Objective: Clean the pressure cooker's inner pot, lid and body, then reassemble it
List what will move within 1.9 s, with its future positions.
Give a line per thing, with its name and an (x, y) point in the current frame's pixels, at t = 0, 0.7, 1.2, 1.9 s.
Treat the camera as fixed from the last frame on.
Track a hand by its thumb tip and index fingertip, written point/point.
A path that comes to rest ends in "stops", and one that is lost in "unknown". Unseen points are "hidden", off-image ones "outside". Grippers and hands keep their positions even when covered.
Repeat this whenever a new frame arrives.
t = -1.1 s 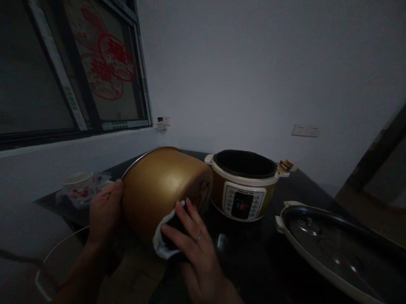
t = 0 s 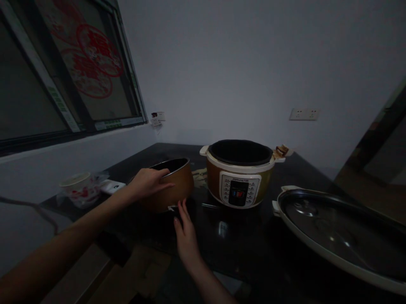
dark cloth with white edge: (174, 214) (175, 221) (185, 228) (225, 224)
left hand: (173, 183)/(166, 179) (178, 193)/(172, 187) (178, 195)/(174, 189) (175, 196)/(177, 187)
right hand: (175, 218)/(179, 201) (178, 217)/(179, 207) (191, 217)/(192, 207) (236, 215)/(236, 203)

